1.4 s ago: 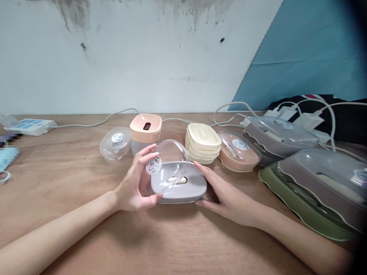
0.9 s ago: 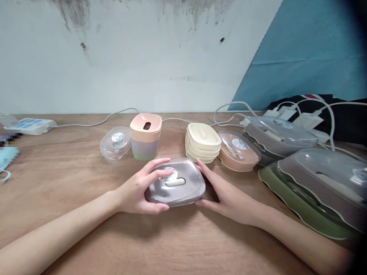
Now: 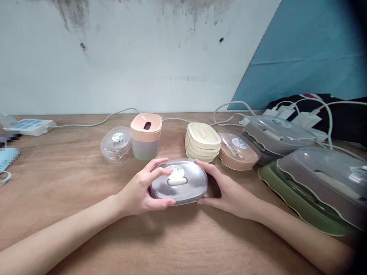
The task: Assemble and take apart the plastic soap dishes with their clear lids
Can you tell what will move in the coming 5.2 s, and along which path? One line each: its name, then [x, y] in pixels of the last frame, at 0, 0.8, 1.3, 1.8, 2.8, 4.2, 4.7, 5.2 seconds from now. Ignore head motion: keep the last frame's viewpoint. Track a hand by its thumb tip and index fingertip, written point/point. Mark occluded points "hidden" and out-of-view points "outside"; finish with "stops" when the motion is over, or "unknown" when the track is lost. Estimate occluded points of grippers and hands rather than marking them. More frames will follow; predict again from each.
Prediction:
lavender soap dish with cream base: [179, 183] [178, 184] [177, 184] [184, 195] [248, 136] [247, 140] stops
clear lid with sticker: [178, 179] [177, 180] [176, 180] [184, 190] [250, 129] [248, 132] stops
left hand: [174, 204]/[175, 176] [174, 206]/[174, 175] [172, 204]/[170, 177] [175, 220]/[182, 185] [154, 184]/[163, 187] [171, 196]/[173, 173] stops
right hand: [198, 198]/[194, 160] [197, 198]/[193, 161] [197, 198]/[192, 159] [204, 217]/[188, 177] [232, 146]/[262, 131] unknown

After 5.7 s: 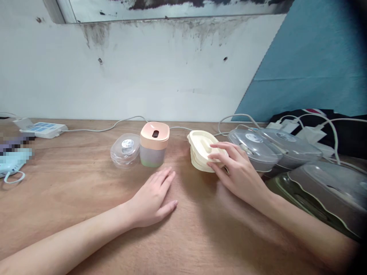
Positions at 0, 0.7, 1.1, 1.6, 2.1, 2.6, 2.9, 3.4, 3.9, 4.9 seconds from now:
cream soap dish base: [205, 146] [187, 197] [186, 197] [186, 198] [186, 197] [187, 199] [189, 201] [192, 210] [191, 214] [192, 213]
pink slotted soap tray: [155, 134] [155, 134] [155, 134] [157, 134] [174, 151] [177, 165] [181, 172] [186, 187] [186, 191] [189, 195]
left hand: [176, 201]/[176, 173] [174, 216]/[182, 174] [170, 169]/[174, 144] [166, 145]/[158, 137] [169, 176]/[172, 146] [168, 189]/[174, 161] [169, 198]/[179, 169] [167, 210]/[190, 187] [168, 213]/[186, 175] [174, 224]/[191, 192]
right hand: [213, 161]/[208, 162] [208, 217]/[195, 181] [208, 217]/[194, 181] [208, 217]/[195, 181] [208, 218]/[195, 180] [208, 215]/[196, 178] [207, 212]/[199, 172] [209, 201]/[202, 168] [211, 204]/[201, 173] [210, 212]/[203, 185]

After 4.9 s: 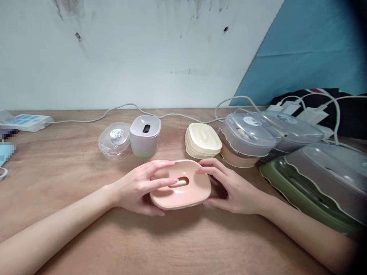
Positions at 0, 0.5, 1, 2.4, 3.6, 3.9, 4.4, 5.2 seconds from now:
clear lid with sticker: [114, 137] [114, 137] [114, 137] [117, 136] [169, 169] [168, 168] [179, 177] [177, 179]
left hand: [165, 213]/[182, 181] [163, 205]/[180, 181] [163, 205]/[179, 183] [129, 147]/[117, 130] [163, 198]/[164, 153] [165, 199]/[163, 152] [168, 202]/[179, 171] [168, 199]/[180, 172]
right hand: [202, 200]/[195, 173] [202, 192]/[194, 166] [203, 190]/[193, 163] [200, 195]/[194, 172] [200, 196]/[195, 171] [201, 196]/[194, 170] [199, 196]/[193, 158] [199, 197]/[193, 161]

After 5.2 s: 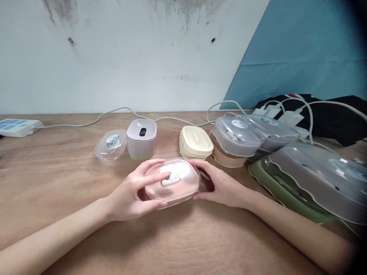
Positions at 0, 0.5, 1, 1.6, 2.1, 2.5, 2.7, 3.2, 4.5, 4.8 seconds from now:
pink slotted soap tray: [171, 184] [172, 184] [194, 194] [196, 190] [225, 187] [227, 174] [227, 168] [255, 190] stops
clear lid with sticker: [171, 180] [172, 180] [194, 188] [196, 185] [233, 184] [230, 171] [230, 165] [257, 183] stops
left hand: [164, 201]/[174, 174] [162, 208]/[170, 183] [183, 214]/[197, 185] [182, 209]/[186, 163] [183, 206]/[188, 178] [183, 206]/[186, 178] [183, 206]/[187, 179] [169, 209]/[170, 171] [163, 203]/[166, 173] [163, 202]/[166, 173]
right hand: [193, 198]/[187, 163] [193, 195]/[185, 161] [199, 209]/[181, 171] [201, 209]/[181, 175] [223, 202]/[212, 177] [230, 185]/[217, 172] [222, 179]/[218, 170] [174, 209]/[169, 177] [180, 191]/[177, 170] [211, 160]/[205, 158]

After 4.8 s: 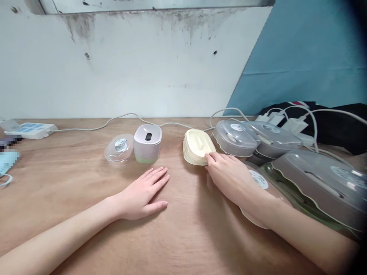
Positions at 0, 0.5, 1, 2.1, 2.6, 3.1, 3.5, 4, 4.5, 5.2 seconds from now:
cream soap dish base: [200, 144] [202, 145] [173, 186] [173, 184] [173, 184] [179, 191] [180, 193] [180, 196] [176, 202] [173, 202]
lavender slotted soap tray: [147, 137] [147, 137] [147, 137] [148, 135] [153, 135] [171, 170] [172, 172] [173, 177] [175, 182] [175, 183]
left hand: [167, 204]/[170, 176] [167, 204]/[171, 176] [165, 205]/[168, 166] [157, 149]/[150, 140] [151, 153]/[147, 145] [156, 193]/[164, 179] [156, 195]/[164, 180] [156, 197]/[167, 176] [156, 203]/[174, 179] [129, 152]/[117, 140]
right hand: [214, 164]/[208, 163] [221, 166]/[206, 162] [208, 198]/[187, 187] [187, 198]/[185, 170] [187, 198]/[187, 168] [188, 199]/[186, 166] [187, 198]/[189, 164] [189, 197]/[190, 164] [189, 197]/[188, 180] [190, 197]/[187, 181]

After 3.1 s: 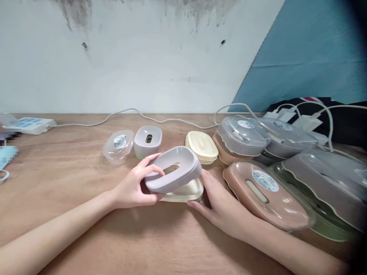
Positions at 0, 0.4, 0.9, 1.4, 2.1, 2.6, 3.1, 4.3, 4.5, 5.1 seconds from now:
cream soap dish base: [181, 192] [182, 193] [183, 197] [178, 203] [175, 203] [175, 203] hidden hidden hidden hidden
lavender slotted soap tray: [173, 170] [174, 171] [175, 177] [177, 182] [177, 183] [176, 182] stops
clear lid with sticker: [118, 144] [118, 144] [118, 144] [118, 144] [121, 144] [122, 132] [172, 176] [174, 176] [173, 181] [174, 181]
left hand: [157, 193]/[165, 179] [157, 195]/[166, 180] [156, 198]/[169, 175] [157, 203]/[176, 179] [129, 149]/[117, 137] [133, 149]/[106, 122] [155, 197]/[167, 160] [161, 202]/[167, 163] [162, 203]/[168, 169] [163, 205]/[170, 170]
right hand: [190, 200]/[189, 165] [190, 199]/[192, 163] [191, 197]/[193, 163] [192, 198]/[190, 180] [193, 198]/[190, 181] [192, 198]/[190, 182] [191, 198]/[190, 181] [191, 198]/[190, 169] [190, 200]/[198, 158] [190, 200]/[190, 164]

